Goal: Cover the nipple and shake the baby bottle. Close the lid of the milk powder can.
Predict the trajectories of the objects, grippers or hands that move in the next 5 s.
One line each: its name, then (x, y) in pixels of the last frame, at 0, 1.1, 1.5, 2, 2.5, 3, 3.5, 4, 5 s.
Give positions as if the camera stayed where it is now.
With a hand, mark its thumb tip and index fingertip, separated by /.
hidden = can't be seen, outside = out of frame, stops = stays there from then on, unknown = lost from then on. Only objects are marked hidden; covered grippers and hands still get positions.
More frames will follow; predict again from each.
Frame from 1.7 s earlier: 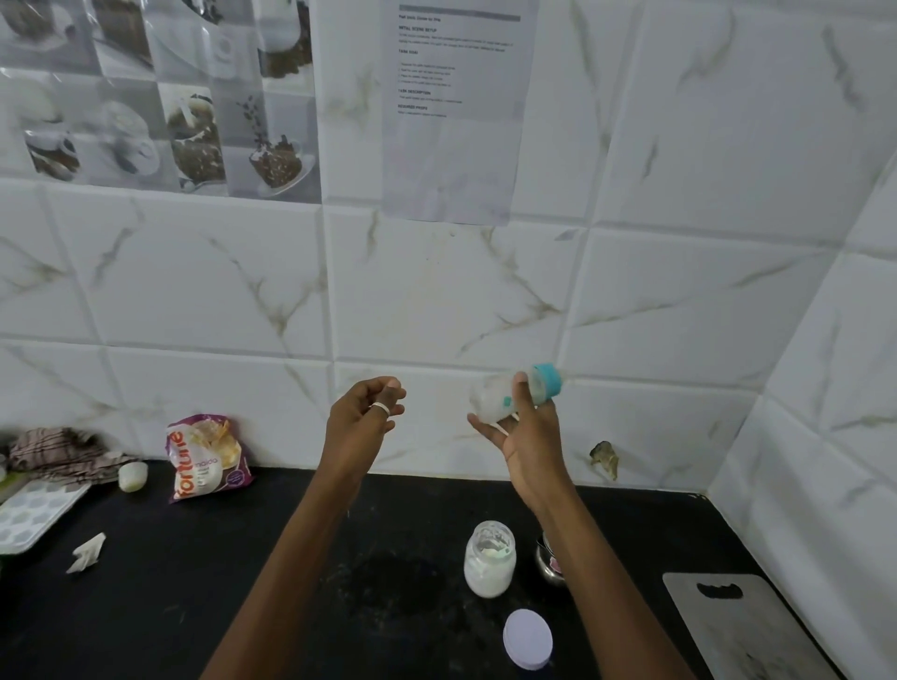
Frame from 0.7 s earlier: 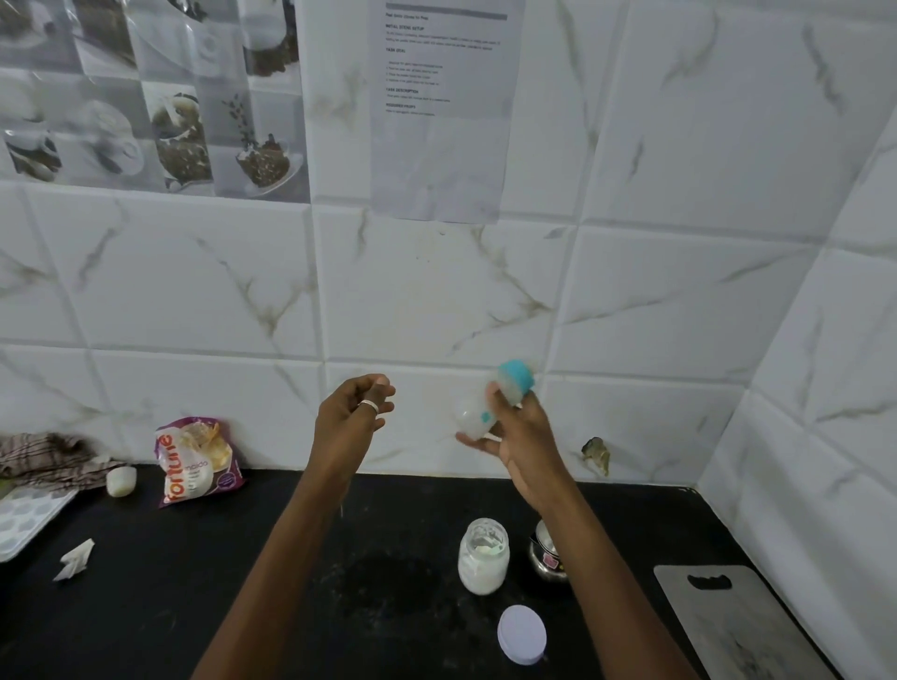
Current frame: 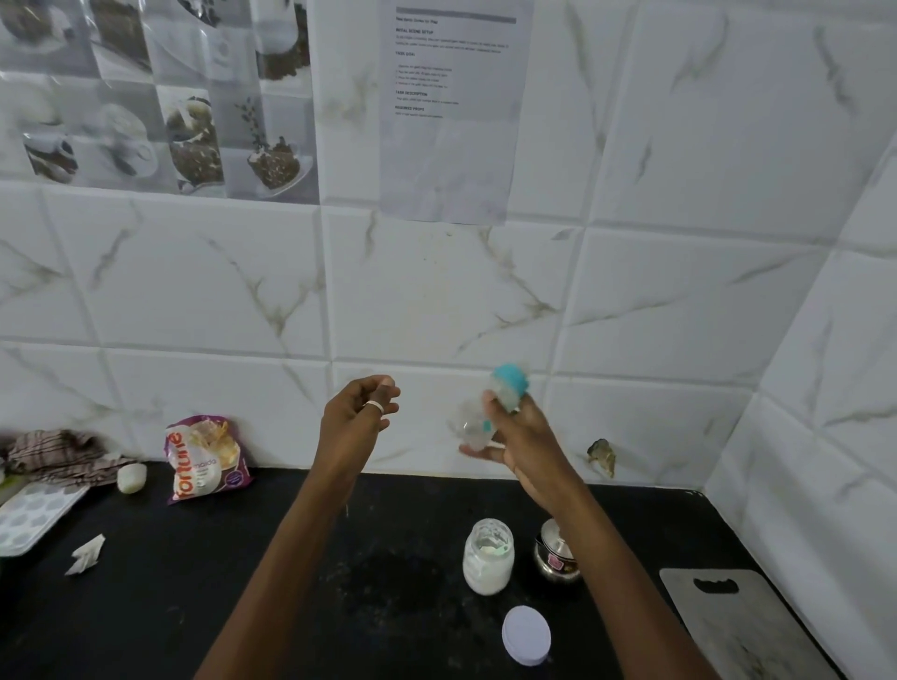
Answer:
baby bottle with blue collar: (489, 407) (459, 412) (436, 416) (416, 413) (375, 461) (352, 527) (365, 541) (369, 545) (372, 546)
left hand: (383, 382)/(390, 378) (401, 385)/(404, 379) (428, 407)/(427, 386) (413, 412)/(408, 387) (389, 467)/(379, 441) (367, 540)/(352, 508) (378, 557)/(366, 526) (374, 566)/(368, 529) (525, 588)/(464, 536)
right hand: (488, 392)/(491, 386) (444, 409)/(472, 383) (422, 417)/(449, 386) (402, 418)/(430, 385) (360, 478)/(388, 436) (386, 538)/(417, 506) (420, 562)/(437, 543) (379, 558)/(392, 541) (515, 654)/(518, 591)

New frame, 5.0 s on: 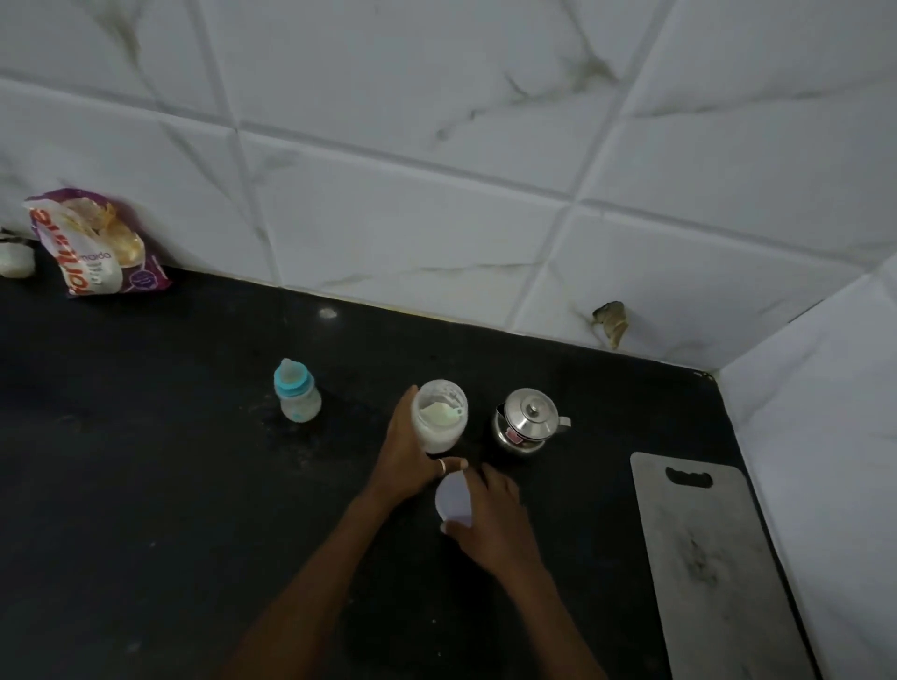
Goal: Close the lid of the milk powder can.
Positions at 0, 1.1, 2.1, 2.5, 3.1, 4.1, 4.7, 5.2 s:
clear jar of milk powder: (439, 418) (401, 382) (405, 354) (417, 347) (407, 352) (406, 375) stops
round lavender jar lid: (457, 499) (446, 381) (429, 320) (423, 333) (415, 342) (422, 355) (412, 370) (411, 354)
left hand: (469, 464)/(413, 392) (412, 427)/(400, 382) (433, 405)/(410, 295) (401, 375)/(395, 358) (394, 398)/(390, 388) (435, 442)/(412, 333) unknown
right hand: (442, 523)/(463, 460) (441, 417)/(440, 334) (391, 340)/(439, 276) (425, 368)/(382, 289) (421, 381)/(379, 294) (388, 376)/(404, 290) (380, 387)/(399, 314) (372, 356)/(426, 323)

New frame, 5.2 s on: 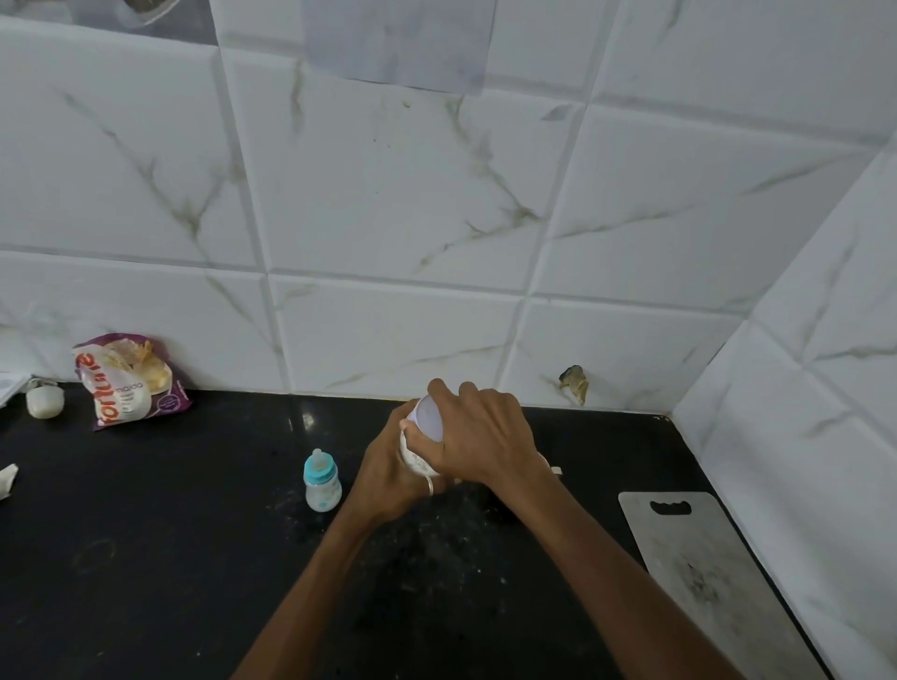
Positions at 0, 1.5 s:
clear jar of milk powder: (422, 446) (418, 484)
round lavender jar lid: (432, 419) (423, 467)
left hand: (430, 463)/(418, 467) (424, 504)/(408, 454)
right hand: (407, 422)/(439, 395) (407, 486)/(432, 440)

